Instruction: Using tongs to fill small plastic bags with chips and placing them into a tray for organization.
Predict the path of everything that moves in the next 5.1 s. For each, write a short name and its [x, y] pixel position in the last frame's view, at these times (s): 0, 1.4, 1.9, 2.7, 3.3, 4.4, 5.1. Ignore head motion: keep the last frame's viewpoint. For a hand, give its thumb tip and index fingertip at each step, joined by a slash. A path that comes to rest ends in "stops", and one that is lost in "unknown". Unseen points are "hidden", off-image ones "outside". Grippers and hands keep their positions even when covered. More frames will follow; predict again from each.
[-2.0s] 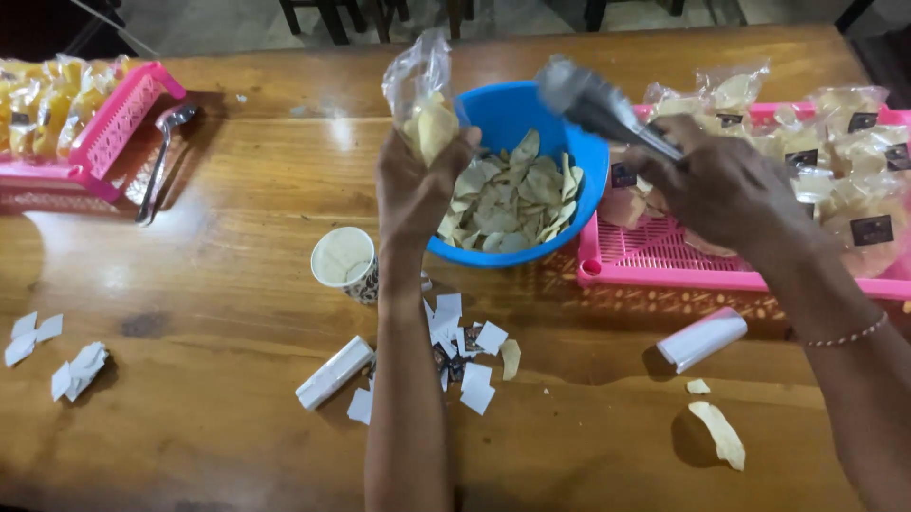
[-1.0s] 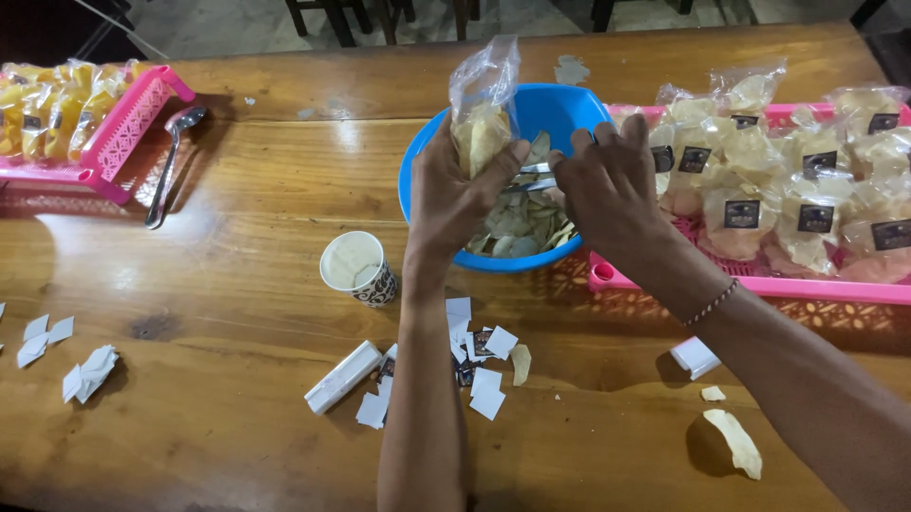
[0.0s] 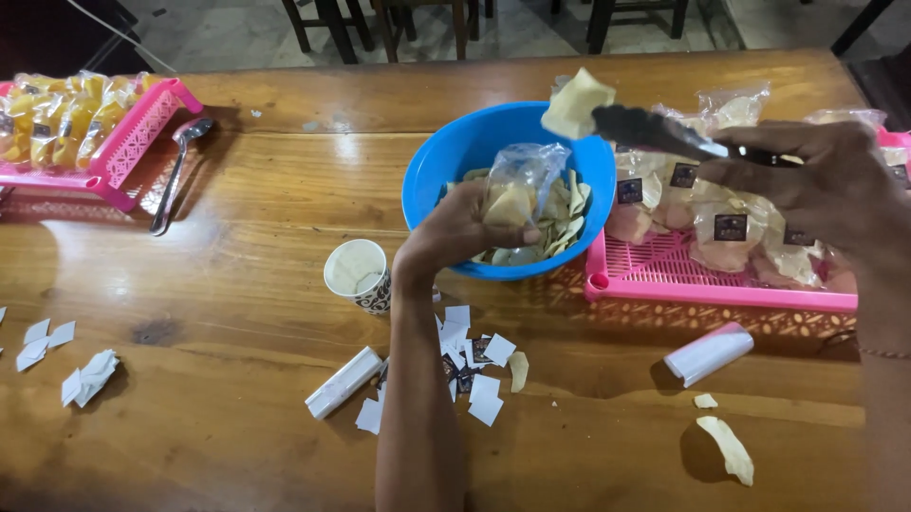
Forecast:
metal tongs: [690, 142] [679, 176] [601, 120] [632, 57] [614, 70] [597, 177] [603, 159]
small clear plastic bag of chips: [518, 188] [536, 194] [540, 186] [549, 184] [546, 182] [474, 120] [490, 146]
large pale chip: [576, 105] [548, 180] [551, 168] hidden hidden hidden hidden
left hand: [541, 239]/[525, 223] [561, 237]/[552, 202] [571, 228]/[566, 187] [572, 245]/[567, 174] [564, 228]/[556, 184] [507, 153]/[486, 118] [513, 172]/[498, 143]
right hand: [711, 173]/[714, 135] [706, 214]/[697, 157] [608, 167]/[618, 194] [587, 147]/[599, 162] [591, 138]/[605, 156] [591, 220]/[626, 152] [570, 211]/[645, 143]

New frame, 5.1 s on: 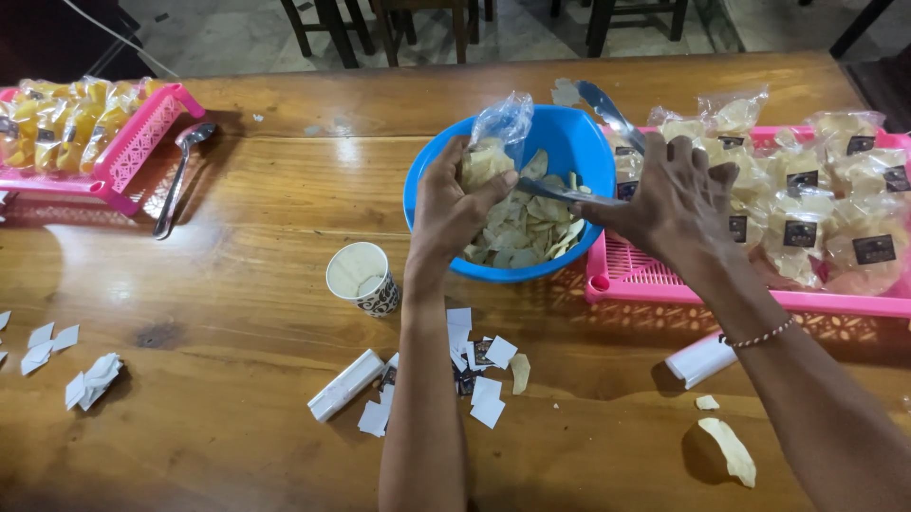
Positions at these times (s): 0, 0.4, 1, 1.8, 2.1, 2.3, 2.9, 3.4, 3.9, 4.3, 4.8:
metal tongs: [605, 159] [581, 183] [582, 195] [593, 197] [596, 192] [600, 190] [598, 202] [640, 164] [632, 114] [613, 154] [606, 180]
small clear plastic bag of chips: [494, 146] [499, 147] [503, 151] [498, 152] [495, 149] [493, 149] [493, 150] [498, 157] [518, 182] [517, 184] [517, 205]
small pale chip: hidden hidden hidden hidden hidden hidden hidden hidden [543, 111] [525, 156] hidden
left hand: [517, 172]/[501, 144] [527, 174]/[508, 151] [530, 176]/[508, 142] [524, 176]/[509, 153] [520, 173]/[505, 149] [517, 172]/[486, 136] [518, 173]/[504, 150] [520, 185]/[480, 142] [534, 208]/[531, 167] [535, 211]/[532, 172] [526, 223]/[517, 176]
right hand: [573, 211]/[647, 143] [617, 216]/[603, 153] [563, 212]/[603, 192] [611, 199]/[629, 195] [594, 204]/[639, 204] [604, 205]/[639, 197] [598, 207]/[632, 211] [653, 187]/[672, 171] [650, 148]/[658, 144] [627, 178]/[630, 168] [625, 210]/[629, 174]

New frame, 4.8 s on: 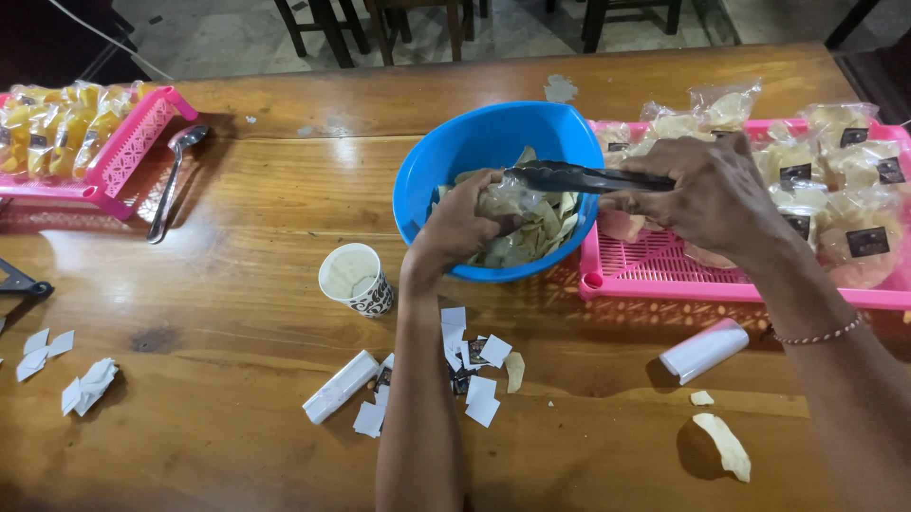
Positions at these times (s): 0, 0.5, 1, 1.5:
metal tongs: [598, 178] [590, 180] [548, 182] [544, 211]
left hand: [518, 223]/[509, 175] [508, 215]/[509, 184] [464, 217]/[460, 202] [676, 365]/[695, 309]
right hand: [617, 208]/[621, 171] [598, 217]/[623, 167] [523, 229]/[603, 171] [567, 227]/[584, 177]

